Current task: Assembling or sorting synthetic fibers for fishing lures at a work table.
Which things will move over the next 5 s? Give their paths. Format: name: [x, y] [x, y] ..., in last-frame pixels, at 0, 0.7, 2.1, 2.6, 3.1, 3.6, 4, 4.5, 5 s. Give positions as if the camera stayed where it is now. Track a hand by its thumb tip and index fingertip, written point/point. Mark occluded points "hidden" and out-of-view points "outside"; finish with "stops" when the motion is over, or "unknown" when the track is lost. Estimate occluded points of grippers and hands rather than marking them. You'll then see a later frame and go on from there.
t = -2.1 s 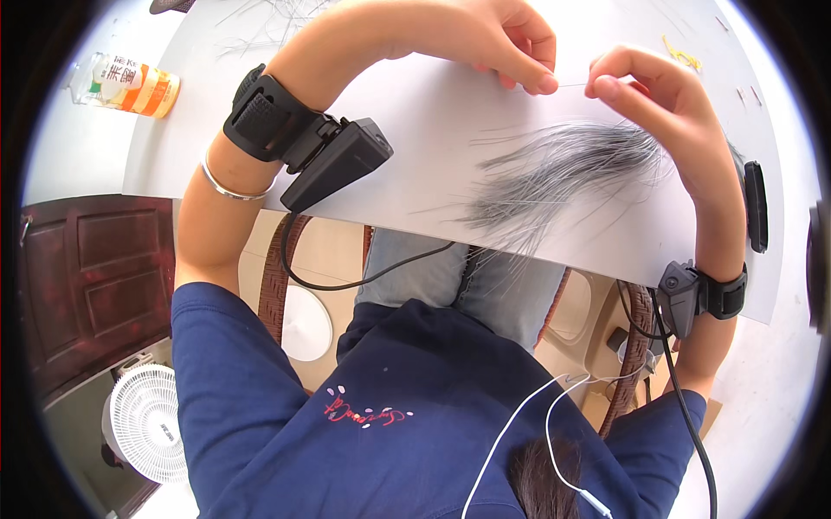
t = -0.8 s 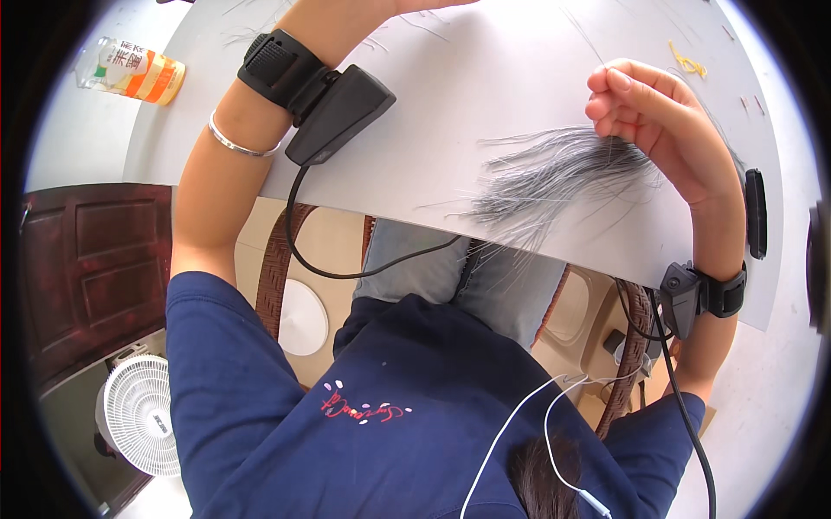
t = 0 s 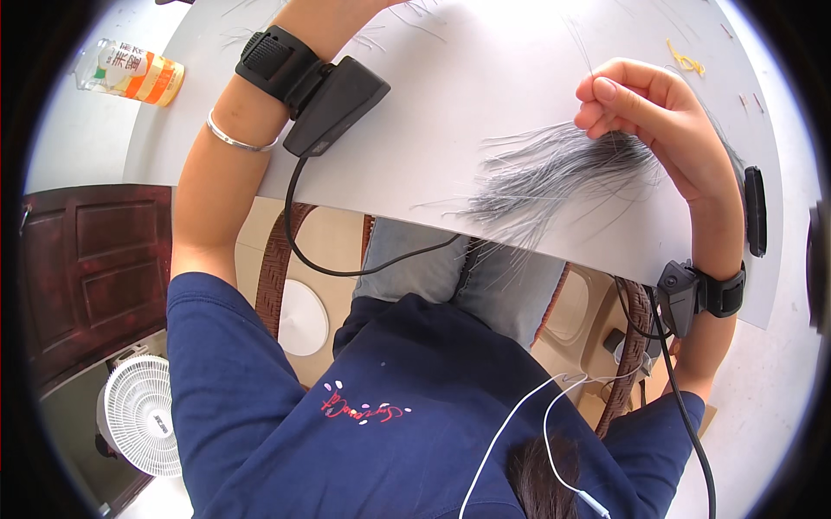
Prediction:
thin gray fiber strand: hidden hidden [582, 74] [558, 63] [583, 33] [552, 30] [553, 50] [593, 86] [611, 16]
left hand: outside outside [564, 78]/[542, 82] [548, 61]/[531, 62] [542, 37]/[526, 39] [533, 35]/[517, 36] [538, 48]/[524, 46] [607, 72]/[583, 61] outside
right hand: [604, 89]/[576, 93] [592, 98]/[587, 90] [610, 78]/[604, 81] [616, 85]/[597, 98] [677, 39]/[639, 59] [656, 46]/[621, 75] [717, 39]/[662, 1] [616, 72]/[593, 78] [632, 48]/[604, 63]

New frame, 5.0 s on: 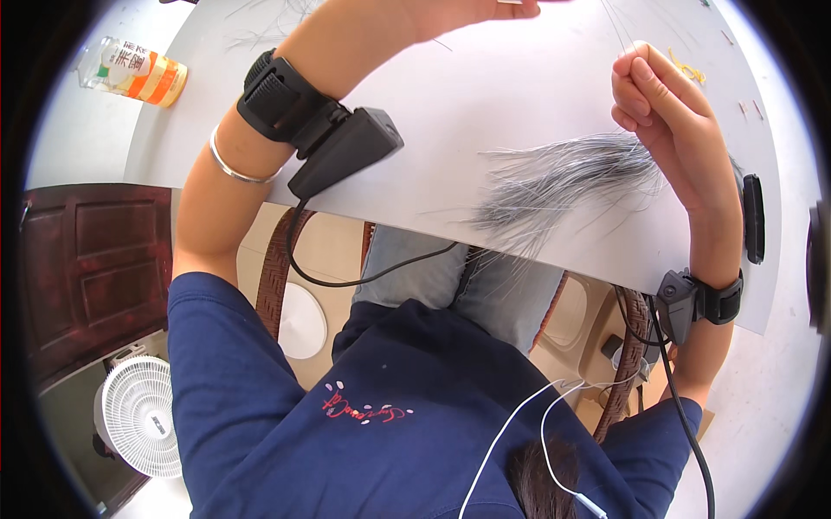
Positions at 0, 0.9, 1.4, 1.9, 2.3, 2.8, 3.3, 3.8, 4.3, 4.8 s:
thin gray fiber strand: [615, 26] [592, 55] [592, 57] [575, 67] [576, 65] [614, 51] [626, 42] stops
right hand: [635, 58]/[607, 73] [619, 92]/[582, 97] [624, 99]/[590, 111] [589, 126]/[578, 127] [601, 118]/[581, 129] [636, 80]/[593, 78] [644, 74]/[596, 59] [640, 73]/[598, 64] stops

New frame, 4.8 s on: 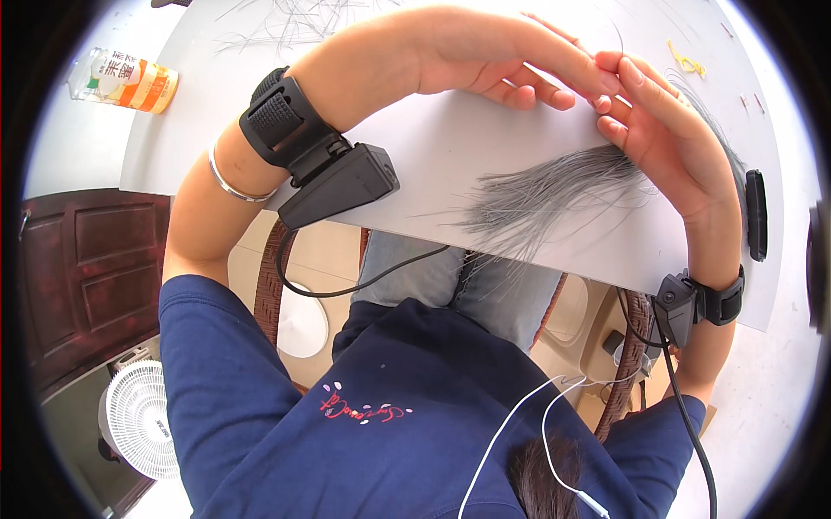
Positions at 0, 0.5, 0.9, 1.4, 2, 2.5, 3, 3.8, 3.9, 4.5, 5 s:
thin gray fiber strand: [621, 40] [621, 42] [620, 57] [593, 60] [580, 75] hidden hidden hidden hidden hidden hidden
thin gray fiber strand: hidden hidden hidden hidden hidden hidden hidden [530, 101] [524, 99] [614, 64] [592, 53]
left hand: [619, 81]/[603, 103] [614, 82]/[601, 94] [642, 45]/[606, 45] outside outside outside outside [554, 91]/[525, 85] [544, 79]/[517, 74] [615, 61]/[584, 50] outside
right hand: [636, 69]/[590, 60] [638, 69]/[592, 60] [632, 79]/[586, 83] [615, 102]/[580, 122] [601, 136]/[580, 147] [578, 133]/[566, 112] [584, 132]/[593, 135] [608, 97]/[609, 114] [620, 85]/[614, 109] [624, 68]/[606, 51] [616, 100]/[583, 113]

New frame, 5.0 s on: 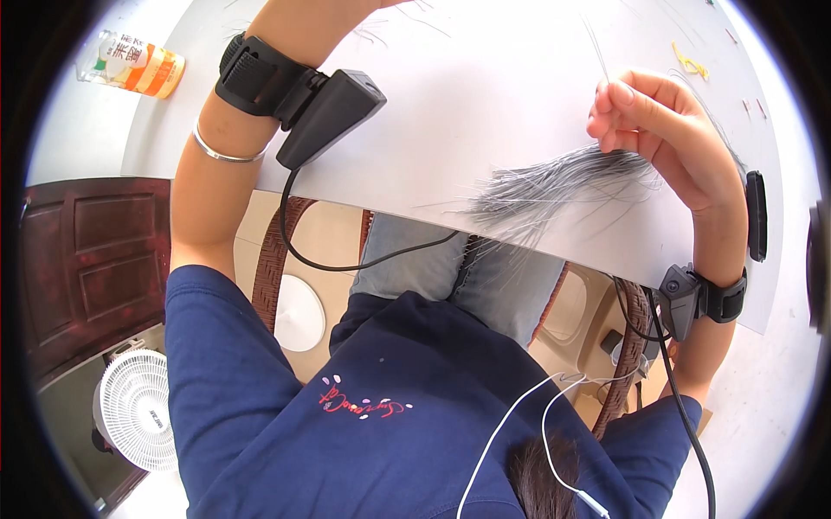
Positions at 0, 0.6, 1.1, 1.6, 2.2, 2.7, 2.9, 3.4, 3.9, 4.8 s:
thin gray fiber strand: [597, 49] [591, 61] [589, 65] [584, 63] [586, 81] [579, 60] [578, 61] hidden hidden hidden
left hand: outside outside outside outside [562, 60]/[568, 49] outside outside outside [586, 131]/[546, 121] [580, 126]/[532, 115]
right hand: [621, 94]/[588, 106] [607, 95]/[574, 99] [603, 102]/[579, 107] [601, 103]/[577, 108] [603, 105]/[579, 113] [605, 101]/[581, 108] [607, 102]/[583, 109] [587, 151]/[588, 144] [594, 117]/[601, 118] [591, 112]/[591, 114]

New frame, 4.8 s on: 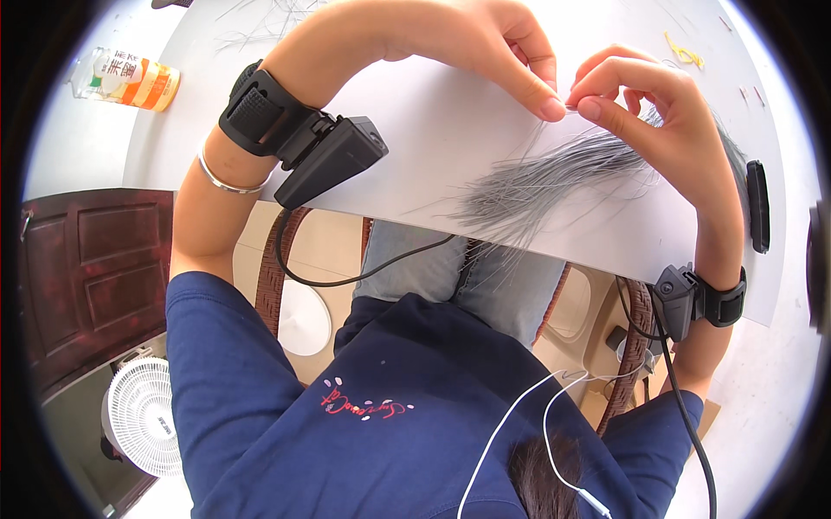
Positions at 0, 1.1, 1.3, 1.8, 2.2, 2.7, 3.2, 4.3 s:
thin gray fiber strand: hidden hidden hidden [565, 130] [569, 126] [580, 113] [579, 104] [591, 59]
left hand: [571, 122]/[522, 113] [543, 151]/[519, 135] [530, 166]/[528, 161] [548, 133]/[546, 118] [559, 126]/[550, 118] [565, 110]/[536, 109] [560, 114]/[532, 113] [593, 78]/[569, 67]
right hand: [582, 107]/[583, 109] [584, 120]/[579, 117] [586, 121]/[591, 118] [583, 125]/[593, 120] [585, 123]/[594, 121] [601, 111]/[609, 115] [612, 74]/[621, 86] [617, 72]/[602, 51]

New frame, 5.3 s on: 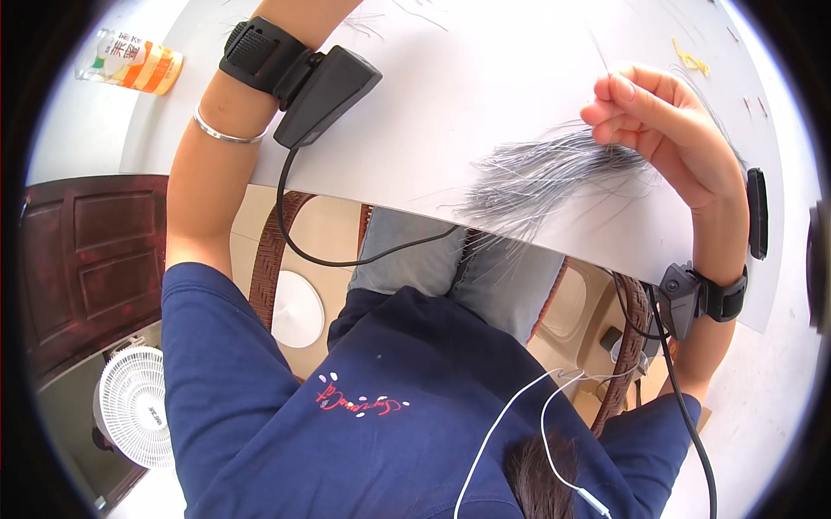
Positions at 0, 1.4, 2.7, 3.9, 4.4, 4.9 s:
thin gray fiber strand: [599, 49] [584, 65] hidden hidden hidden hidden
thin gray fiber strand: hidden hidden hidden [587, 81] [617, 60] [600, 45]
left hand: outside outside outside [554, 87]/[528, 74] [608, 45]/[589, 36] outside
right hand: [617, 78]/[593, 95] [597, 101]/[586, 112] [593, 138]/[601, 144] [723, 65]/[697, 54] [622, 66]/[606, 55] [618, 78]/[594, 89]

